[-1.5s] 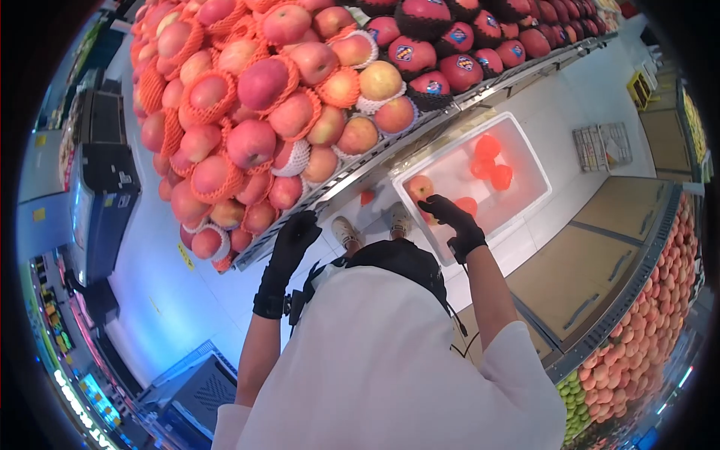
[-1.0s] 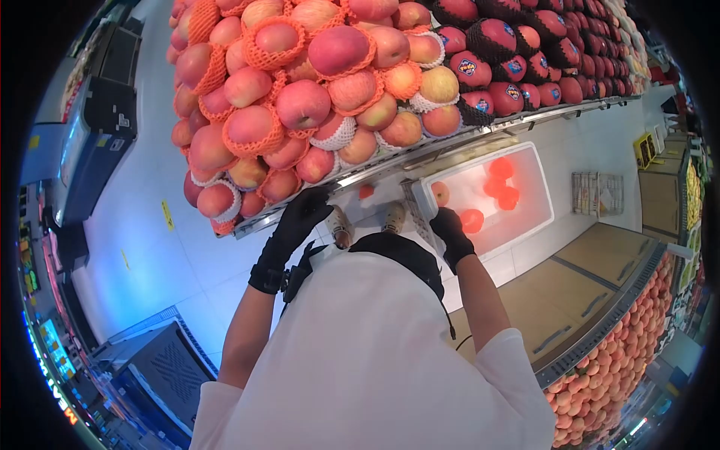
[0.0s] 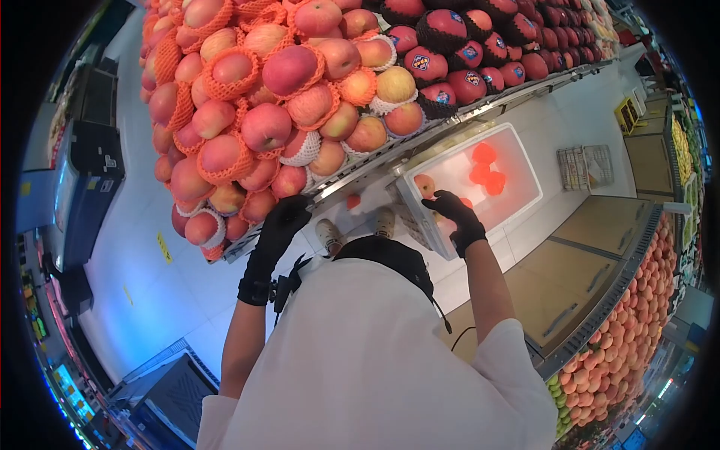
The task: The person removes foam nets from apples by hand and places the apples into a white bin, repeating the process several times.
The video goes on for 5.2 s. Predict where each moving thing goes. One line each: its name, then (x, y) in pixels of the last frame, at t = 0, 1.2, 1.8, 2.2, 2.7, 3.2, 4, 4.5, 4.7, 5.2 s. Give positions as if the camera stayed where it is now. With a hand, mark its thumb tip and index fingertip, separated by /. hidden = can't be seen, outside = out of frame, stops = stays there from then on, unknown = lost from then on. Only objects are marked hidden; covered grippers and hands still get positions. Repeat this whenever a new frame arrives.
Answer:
red-yellow apple: hidden hidden (203, 11) (203, 11) (203, 11) (203, 11) (203, 10) (200, 12) (203, 7) (168, 116)
orange foam net: hidden hidden (205, 24) (205, 24) (205, 24) (205, 24) (206, 23) (201, 24) (204, 21) (159, 128)
left hand: (308, 216)/(307, 201) (293, 191)/(300, 215) (277, 210)/(269, 229) (223, 205)/(228, 220) (186, 193)/(190, 192) (152, 214)/(154, 210) (148, 219)/(149, 212) (148, 219)/(148, 212) (145, 223)/(146, 215) (153, 194)/(156, 162)
right hand: (425, 207)/(431, 202) (480, 174)/(481, 170) (451, 150)/(465, 159) (427, 140)/(441, 148) (407, 124)/(408, 135) (357, 83)/(355, 71) (193, 35)/outside (191, 28)/outside (194, 18)/outside (157, 151)/(162, 85)

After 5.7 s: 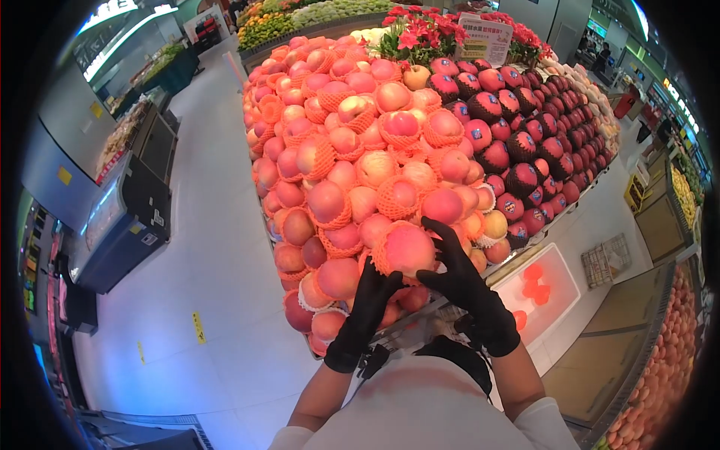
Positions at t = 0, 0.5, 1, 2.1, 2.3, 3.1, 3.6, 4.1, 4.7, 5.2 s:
red-yellow apple: (407, 251) (447, 251) (503, 258) (525, 276) (528, 278) (534, 279) (527, 277) (502, 297) (509, 300) (549, 302)
orange foam net: (388, 252) (421, 253) (492, 236) (519, 252) (520, 253) (521, 274) (514, 283) (520, 308) (536, 300) (548, 293)
left hand: (400, 274)/(396, 254) (459, 281)/(436, 237) (507, 278)/(504, 240) (543, 300)/(530, 264) (532, 299)/(532, 268) (548, 303)/(541, 267) (531, 283)/(523, 277) (512, 317)/(511, 300) (516, 310)/(505, 299) (539, 316)/(551, 296)
right hand: (414, 277)/(426, 225) (448, 268)/(451, 223) (504, 276)/(514, 224) (539, 266)/(529, 255) (546, 277)/(536, 260) (550, 268)/(534, 259) (544, 271)/(534, 273) (537, 301)/(536, 304) (579, 296)/(572, 290) (565, 319)/(557, 289)

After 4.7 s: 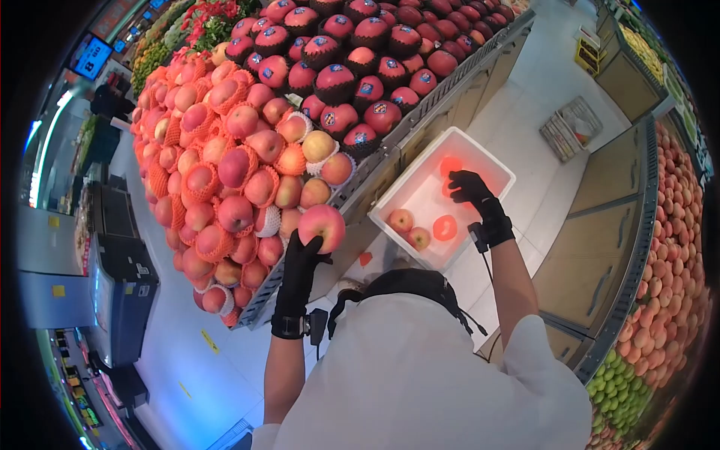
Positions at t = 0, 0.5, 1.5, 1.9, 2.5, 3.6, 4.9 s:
red-yellow apple: (322, 228) (370, 216) (415, 195) (456, 199) (438, 245) (439, 234) (439, 238)
orange foam net: (456, 199) (472, 187) stops
left hand: (320, 240)/(317, 230) (370, 236)/(353, 210) (360, 225)/(360, 213) (321, 246)/(324, 238) (314, 255)/(320, 250) (313, 267)/(319, 264) (270, 265)/(271, 275)
right hand: (468, 185)/(458, 179) (392, 234)/(372, 195) (407, 210)/(422, 175) (446, 207)/(457, 190) (431, 245)/(435, 237) (442, 237)/(441, 235) (448, 210)/(449, 211)

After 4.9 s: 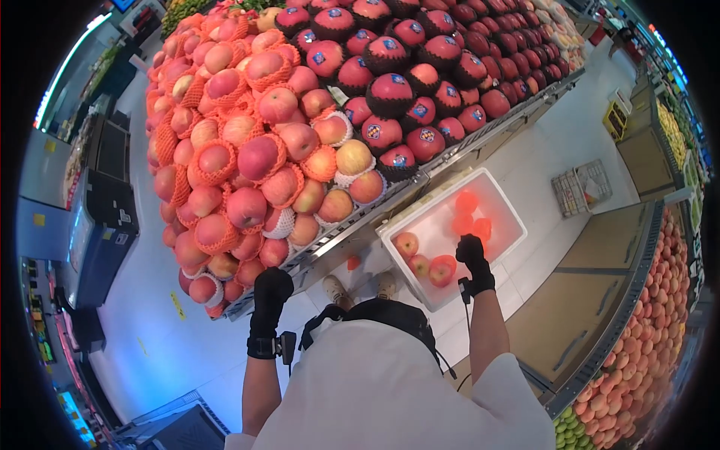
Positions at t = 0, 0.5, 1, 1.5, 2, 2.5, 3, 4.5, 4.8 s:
pink-red apple: (214, 160) (214, 160) (214, 160) (214, 160) (214, 161) (221, 154) (198, 208) (205, 232) (207, 235)
orange foam net: (212, 168) (212, 168) (212, 168) (212, 168) (210, 167) (217, 159) (195, 212) (197, 217) (197, 218)
left hand: (277, 275)/(276, 285) (234, 264)/(242, 272) (192, 270)/(196, 277) (181, 275)/(179, 284) (159, 284)/(171, 293) (155, 297)/(164, 302) (154, 261)/(156, 243) (175, 270)/(160, 244) (174, 278)/(160, 246)
right hand: (456, 248)/(457, 249) (422, 250)/(420, 235) (380, 218)/(378, 224) (324, 183)/(321, 185) (210, 189)/(171, 159) (207, 176)/(179, 158) (182, 239)/(151, 210) (183, 236)/(187, 215) (191, 235)/(193, 216)

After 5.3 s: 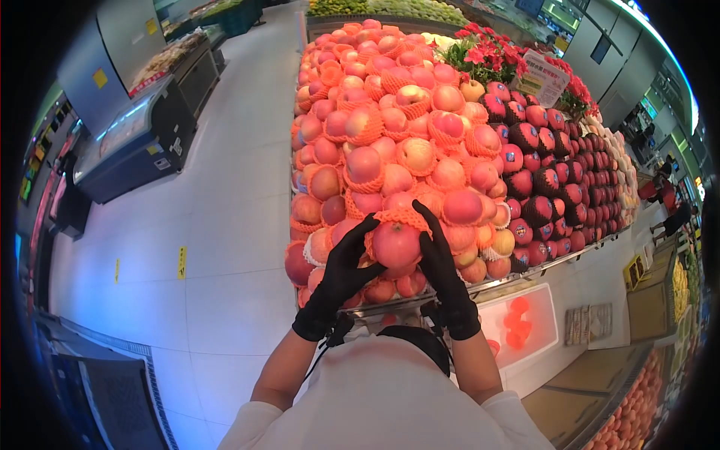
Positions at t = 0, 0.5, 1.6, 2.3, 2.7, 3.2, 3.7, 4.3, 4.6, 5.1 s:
pink-red apple: (396, 244) (395, 235) (489, 244) (530, 302) (542, 311) (537, 337) (516, 338) (511, 326) (499, 329) (493, 331)
orange foam net: (398, 222) (395, 244) (406, 248) (433, 271) (435, 275) (443, 282) (434, 282) (426, 297) (425, 304) (427, 306)
left hand: (391, 268)/(376, 222) (390, 256)/(382, 224) (407, 258)/(410, 229) (443, 274)/(451, 251) (460, 273)/(464, 254) (489, 278)/(490, 264) (493, 282)/(494, 262) (489, 289)/(488, 273) (489, 294)/(487, 279) (495, 297)/(493, 283)
right hand: (418, 235)/(418, 206) (402, 253)/(411, 214) (503, 247)/(479, 248) (521, 298)/(523, 294) (534, 313)/(532, 306) (546, 338)/(535, 335) (517, 339)/(517, 337) (515, 324)/(514, 325) (503, 326)/(501, 328) (497, 333)/(497, 332)

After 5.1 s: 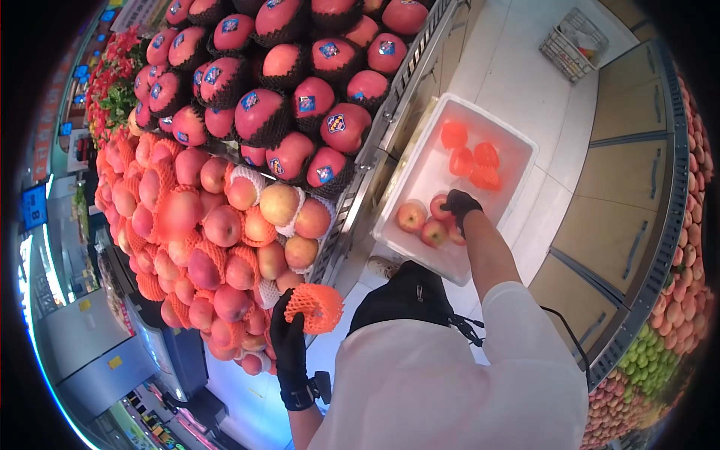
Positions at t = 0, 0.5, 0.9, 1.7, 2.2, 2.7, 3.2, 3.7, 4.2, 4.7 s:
orange foam net: (314, 308) (314, 308) (317, 301) (347, 256) (421, 197) (454, 151) stops
left hand: (299, 315)/(291, 293) (303, 316)/(293, 293) (306, 310)/(294, 287) (339, 278)/(329, 252) (328, 290)/(319, 269) (308, 303)/(299, 285) (306, 301)/(296, 284) (278, 321)/(269, 305) (267, 331)/(260, 317) (235, 342)/(226, 328)
right hand: (445, 208)/(447, 203) (443, 205)/(446, 200) (448, 191)/(452, 191) (363, 266)/(356, 242) (434, 213)/(435, 192) (464, 171)/(477, 160) (469, 192)/(469, 181) (427, 179)/(422, 175) (379, 186)/(375, 178) (326, 210)/(327, 202)

